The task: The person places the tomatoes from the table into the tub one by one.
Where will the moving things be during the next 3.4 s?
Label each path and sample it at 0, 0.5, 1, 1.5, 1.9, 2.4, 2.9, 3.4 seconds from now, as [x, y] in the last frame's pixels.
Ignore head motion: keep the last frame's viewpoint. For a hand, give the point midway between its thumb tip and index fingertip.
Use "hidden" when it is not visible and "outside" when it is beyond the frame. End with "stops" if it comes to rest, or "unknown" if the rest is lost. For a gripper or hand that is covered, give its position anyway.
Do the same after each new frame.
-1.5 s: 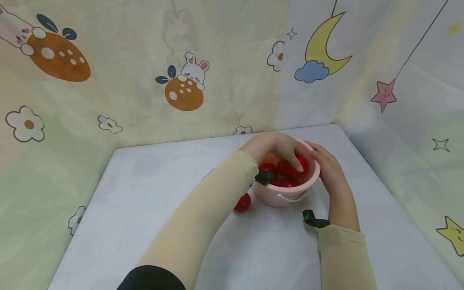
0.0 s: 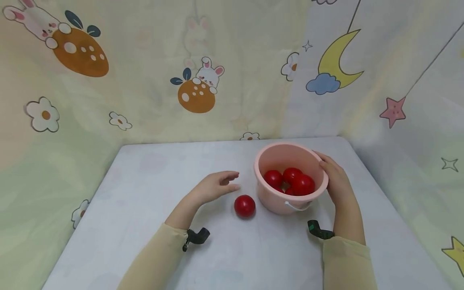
red tomato: [245, 206] [245, 206] [246, 205] [245, 205] [241, 196] [232, 149] [269, 139] [286, 158]
left hand: [241, 181] [248, 205] [248, 205] [248, 205] [244, 195] [235, 147] [273, 138] [290, 163]

